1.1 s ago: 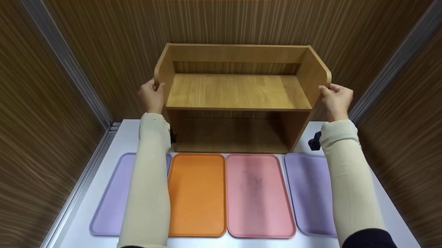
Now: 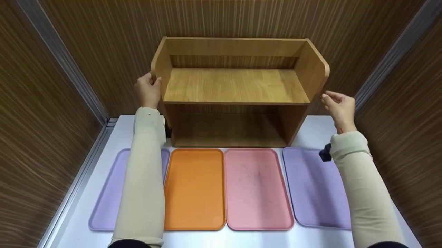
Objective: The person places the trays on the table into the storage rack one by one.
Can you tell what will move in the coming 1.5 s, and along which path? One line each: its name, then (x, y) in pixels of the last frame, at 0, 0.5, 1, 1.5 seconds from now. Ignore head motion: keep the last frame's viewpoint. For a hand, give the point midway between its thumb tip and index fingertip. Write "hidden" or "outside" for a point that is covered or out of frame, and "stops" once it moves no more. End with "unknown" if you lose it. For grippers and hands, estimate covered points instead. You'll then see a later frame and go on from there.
right hand: (327, 92) (337, 144) (350, 179) (356, 200)

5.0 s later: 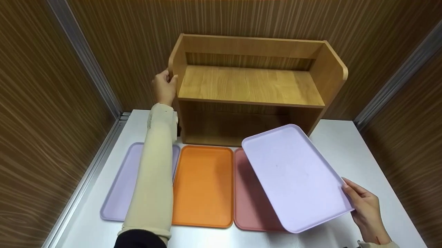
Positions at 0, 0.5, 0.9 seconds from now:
purple tray: (296, 176) (282, 168) (269, 159)
right hand: (344, 179) (334, 166) (325, 154)

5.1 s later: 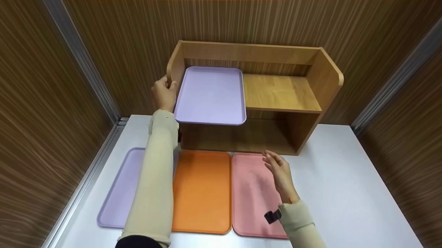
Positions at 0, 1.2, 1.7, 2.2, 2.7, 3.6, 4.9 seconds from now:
pink tray: (263, 194) (263, 194) (263, 194) (264, 195) (266, 193) (271, 186) (297, 169)
right hand: (270, 152) (294, 180) (295, 188) (296, 194) (298, 189) (305, 181) (337, 163)

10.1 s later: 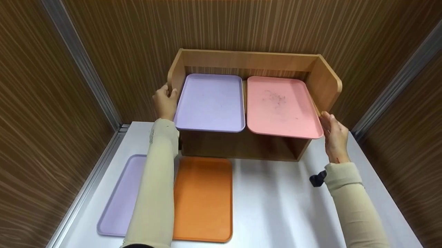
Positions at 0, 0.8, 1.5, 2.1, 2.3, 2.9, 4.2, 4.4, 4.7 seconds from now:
right hand: (330, 112) (303, 145) (268, 167) (247, 181) (242, 186) (235, 195) (241, 199) stops

